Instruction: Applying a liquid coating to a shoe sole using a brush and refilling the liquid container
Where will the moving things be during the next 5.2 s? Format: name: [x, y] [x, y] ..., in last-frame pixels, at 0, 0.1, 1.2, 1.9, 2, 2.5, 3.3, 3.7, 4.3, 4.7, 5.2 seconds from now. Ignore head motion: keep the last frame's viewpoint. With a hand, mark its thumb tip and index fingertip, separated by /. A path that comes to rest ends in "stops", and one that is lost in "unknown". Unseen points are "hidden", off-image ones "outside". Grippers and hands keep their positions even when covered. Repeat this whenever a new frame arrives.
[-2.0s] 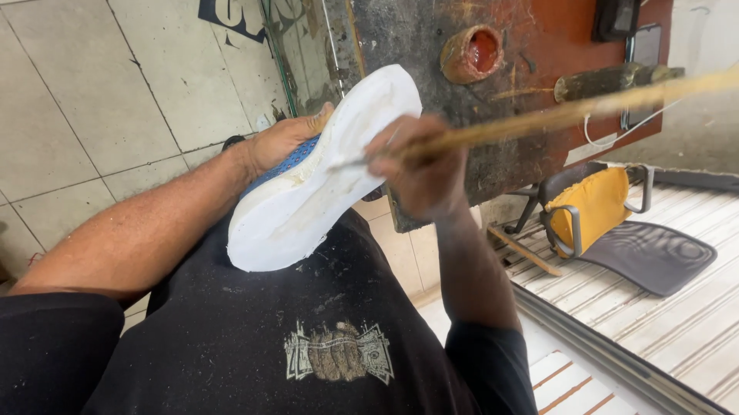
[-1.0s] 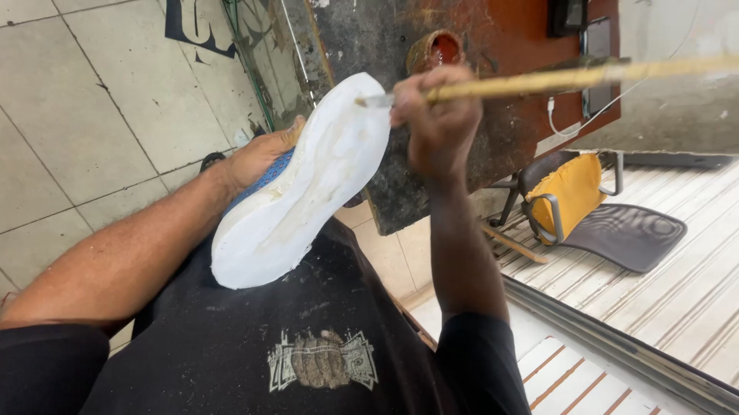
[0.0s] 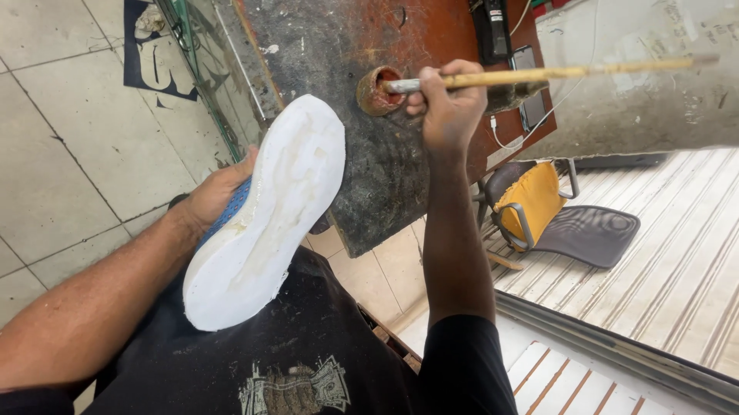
long wooden brush: [548, 74] [529, 100] [498, 182] [496, 157] [493, 154] [484, 126] [546, 151] [480, 56] [464, 138] [436, 215] [398, 308]
left hand: [255, 150]/[296, 178] [259, 154]/[297, 183] [259, 163]/[297, 178] [257, 161]/[296, 176] [258, 161]/[298, 177] [263, 160]/[300, 187] [260, 158]/[302, 179] [226, 214]/[263, 190] [227, 210]/[257, 173] [232, 207]/[253, 176] [229, 211]/[253, 178]
right hand: [430, 71]/[437, 75] [431, 90]/[443, 91] [362, 189]/[382, 191] [362, 160]/[374, 176] [372, 128]/[368, 154] [333, 173]/[349, 186] [427, 115]/[431, 128] [394, 86]/[405, 88] [387, 149]/[403, 144] [314, 234]/[336, 213] [259, 266]/[287, 264]

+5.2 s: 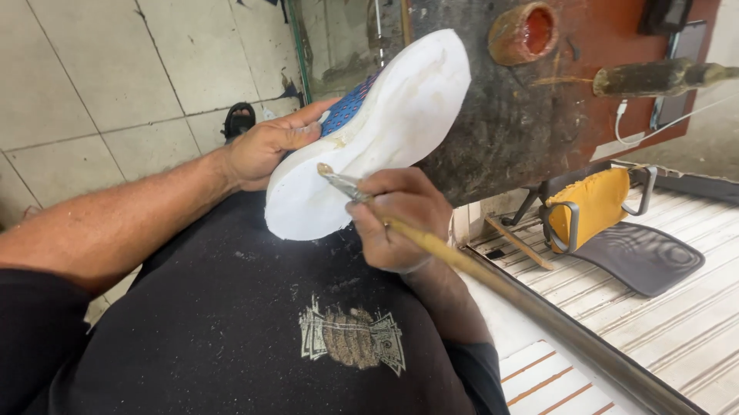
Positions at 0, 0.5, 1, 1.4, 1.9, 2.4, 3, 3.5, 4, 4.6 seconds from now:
blue sneaker with white sole: [367, 136] [367, 134] [363, 138] [361, 141] [366, 135] [359, 140] [362, 140] [366, 138] [341, 125] [373, 96]
long wooden brush: [497, 285] [442, 283] [569, 215] [613, 130] [462, 288] [578, 171] [637, 82] outside outside [572, 158]
left hand: [323, 130]/[350, 101] [324, 129]/[350, 99] [324, 126]/[349, 97] [320, 134]/[349, 106] [325, 124]/[350, 96] [322, 129]/[347, 102] [319, 132]/[347, 106] [266, 225]/[313, 115] [278, 214]/[288, 94] [327, 200]/[323, 62]
right hand: [356, 198]/[383, 205] [350, 200]/[371, 218] [407, 137]/[425, 149] [458, 67]/[467, 98] [337, 200]/[352, 218] [439, 90]/[454, 102] [467, 61]/[461, 92] [576, 29]/[592, 28] [582, 3]/[588, 11] [433, 130]/[460, 127]

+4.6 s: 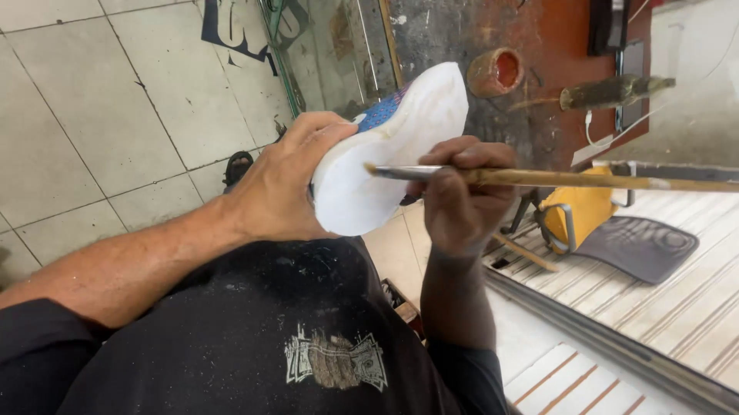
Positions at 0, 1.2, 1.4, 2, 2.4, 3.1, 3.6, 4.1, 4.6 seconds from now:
blue sneaker with white sole: [388, 145] [400, 181] [394, 177] [378, 165] [383, 180] [400, 168] [404, 168] [409, 182] [382, 181]
long wooden brush: [552, 179] [539, 204] [545, 189] [697, 134] [592, 33] [613, 157] [509, 265] [570, 267] [621, 167]
left hand: [357, 232]/[349, 126] [360, 244]/[366, 182] [362, 243]/[360, 174] [348, 236]/[332, 155] [349, 240]/[346, 152] [361, 230]/[364, 133] [373, 234]/[372, 145] [380, 236]/[372, 160] [343, 250]/[337, 152]
right hand: [444, 170]/[464, 165] [426, 195]/[446, 196] [404, 214]/[422, 224] [554, 95]/[567, 96] [516, 59]/[527, 59] [545, 149]/[535, 152] [410, 241]/[430, 256] [440, 223]/[442, 253] [496, 208]/[507, 199]

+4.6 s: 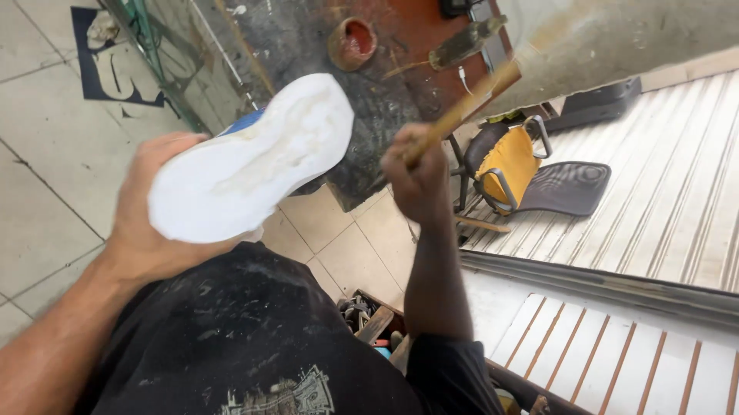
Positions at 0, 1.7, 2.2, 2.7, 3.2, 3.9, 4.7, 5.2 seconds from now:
blue sneaker with white sole: [254, 160] [44, 140] outside outside outside outside stops
long wooden brush: [479, 95] [379, 65] [378, 55] [390, 52] [390, 52] [537, 89] [504, 39] [499, 57]
small crusty red cup: [352, 44] [352, 44] [352, 44] [352, 44] [352, 44] [352, 44] [363, 56] [361, 46]
left hand: [238, 242]/[189, 139] [64, 226]/outside [35, 110]/outside outside outside [359, 92]/[335, 11] [367, 68]/[362, 24] [369, 67]/[362, 16]
right hand: [384, 162]/[391, 150] outside outside [409, 41]/[417, 25] [385, 24]/[396, 21] [454, 78]/[467, 69] [400, 37]/[397, 44] [394, 40]/[399, 38]

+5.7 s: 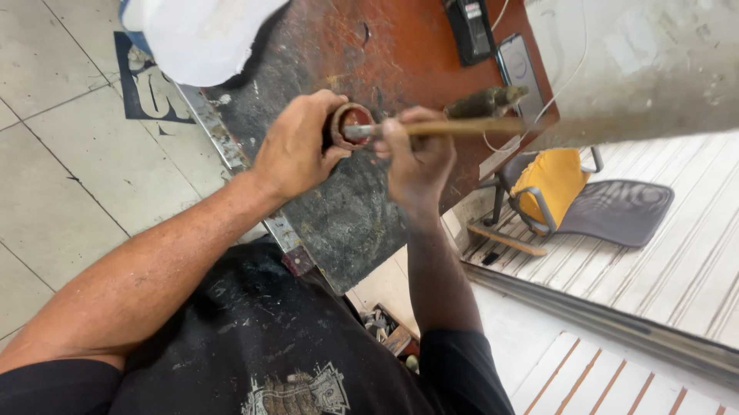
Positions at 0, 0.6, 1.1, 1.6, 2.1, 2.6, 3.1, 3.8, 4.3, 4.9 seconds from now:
blue sneaker with white sole: [199, 32] [199, 32] [161, 109] [161, 114] [162, 109] [172, 13] [175, 40] stops
long wooden brush: [497, 126] [489, 213] [389, 257] [406, 221] [353, 280] [402, 134] [406, 139] stops
clear bottle with yellow label: outside outside hidden hidden hidden hidden outside [290, 145] [264, 352] [294, 300]
white bottle cap: hidden hidden hidden hidden hidden hidden outside [321, 126] [271, 370] [334, 323]
left hand: [352, 156]/[344, 103] [243, 92]/outside [208, 187]/[97, 118] [201, 181]/[104, 126] [209, 179]/[114, 125] [218, 90]/[125, 17] [216, 151]/[74, 22] [326, 281]/[245, 147] outside/[285, 376] [262, 348]/[322, 304]
right hand: [391, 121]/[401, 118] [383, 171]/[390, 165] [247, 193]/[255, 193] [266, 159]/[273, 172] [187, 263]/[199, 270] [391, 178]/[410, 151] outside [266, 151]/[324, 114] [279, 400]/[286, 355] [333, 337]/[330, 321]

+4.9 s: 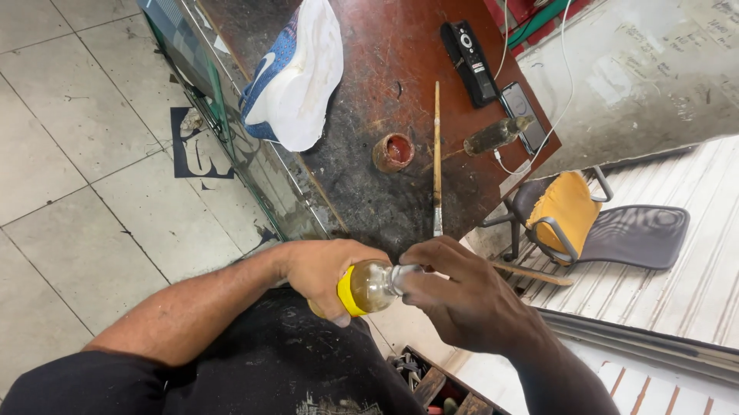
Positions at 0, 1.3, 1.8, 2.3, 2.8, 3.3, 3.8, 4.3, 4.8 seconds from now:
small crusty red cup: [393, 152] [393, 152] [393, 152] [393, 152] [393, 152] [393, 152] [393, 152] [393, 152] [394, 169]
clear bottle with yellow label: [361, 288] [391, 207] [391, 208] [389, 208] [387, 206] [394, 199] [422, 206] [447, 194] [442, 183]
white bottle cap: [409, 279] hidden hidden [411, 219] stops
small translucent bottle stopper: hidden [412, 198] [413, 189] [413, 182] [414, 176] [414, 176] [414, 176] [414, 176] hidden
left hand: [344, 321]/[386, 287] [400, 229]/[405, 184] [399, 231]/[406, 183] [402, 233]/[402, 183] [401, 231]/[400, 178] [407, 227]/[402, 173] [431, 252]/[426, 173] [412, 188]/[392, 112] [400, 181]/[389, 121]
right hand: [406, 295]/[402, 286] [425, 215]/[423, 215] [413, 209]/[417, 215] [441, 192]/[431, 188] [425, 179]/[420, 183] [425, 213]/[442, 197] [418, 246]/[426, 190] [425, 217]/[458, 173] [440, 208]/[453, 162]

